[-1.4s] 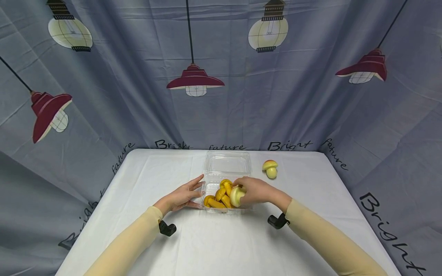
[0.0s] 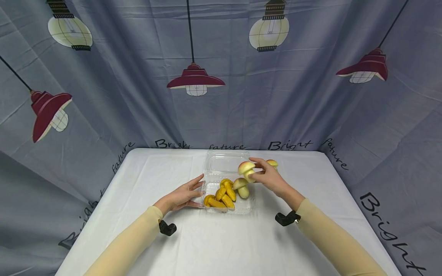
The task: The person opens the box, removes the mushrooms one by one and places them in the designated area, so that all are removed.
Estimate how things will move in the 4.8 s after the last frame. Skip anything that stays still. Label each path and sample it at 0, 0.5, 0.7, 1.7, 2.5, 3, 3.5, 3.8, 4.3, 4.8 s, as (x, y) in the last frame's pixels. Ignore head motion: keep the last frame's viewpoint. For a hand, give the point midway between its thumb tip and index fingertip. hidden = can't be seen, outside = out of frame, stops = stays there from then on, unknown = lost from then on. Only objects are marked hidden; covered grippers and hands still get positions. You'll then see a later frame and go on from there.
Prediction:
cream mushroom with reddish cap: (247, 171) (255, 166) (259, 164) (276, 160) (287, 161) (292, 162) (293, 165) (293, 166) stops
right hand: (253, 168) (260, 164) (263, 161) (282, 156) (295, 157) (299, 160) (300, 162) (300, 164) stops

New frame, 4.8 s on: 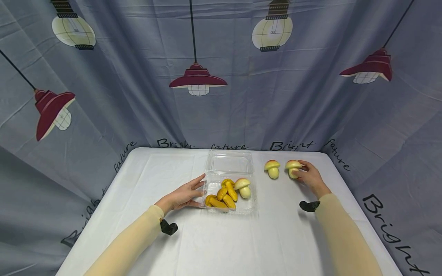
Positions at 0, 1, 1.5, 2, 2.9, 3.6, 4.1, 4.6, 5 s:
right hand: (301, 166) (300, 166) (300, 167) (300, 167) (301, 167) (303, 167) (306, 163) (303, 158) (293, 159)

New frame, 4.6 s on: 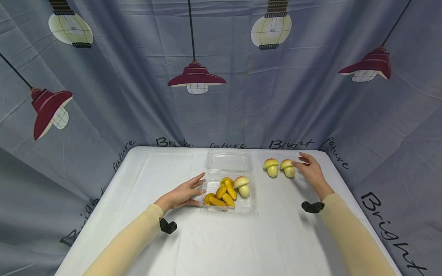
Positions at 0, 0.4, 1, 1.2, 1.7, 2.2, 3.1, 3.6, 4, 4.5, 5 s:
right hand: (302, 157) (292, 157) (272, 164) (266, 166) (256, 171) (251, 175) (246, 183) stops

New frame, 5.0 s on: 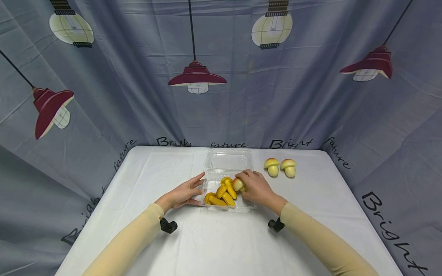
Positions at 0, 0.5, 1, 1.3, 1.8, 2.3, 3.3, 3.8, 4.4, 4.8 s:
cream mushroom with reddish cap: (240, 185) (240, 183) (242, 174) (248, 170) (255, 167) (270, 161) (307, 154) (309, 159) (312, 164) (311, 166)
right hand: (244, 185) (244, 184) (247, 174) (251, 169) (259, 166) (275, 158) (313, 152) (317, 155) (320, 161) (319, 163)

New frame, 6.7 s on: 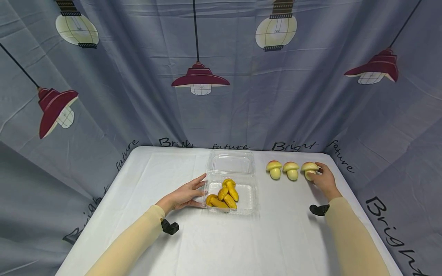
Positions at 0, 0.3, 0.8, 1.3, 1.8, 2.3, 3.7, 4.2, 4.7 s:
right hand: (319, 168) (319, 168) (319, 169) (319, 169) (320, 169) (327, 160) (243, 173) (237, 182) (236, 186)

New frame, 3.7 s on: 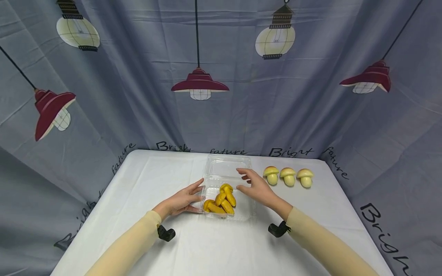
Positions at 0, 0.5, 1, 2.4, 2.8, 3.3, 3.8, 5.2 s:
small orange-yellow mushroom: (229, 195) (229, 195) (229, 195) (228, 193) (229, 193) (228, 192) (230, 188) (258, 178)
right hand: (241, 178) (235, 187) (233, 191) (232, 194) (232, 194) (232, 194) (234, 188) (263, 176)

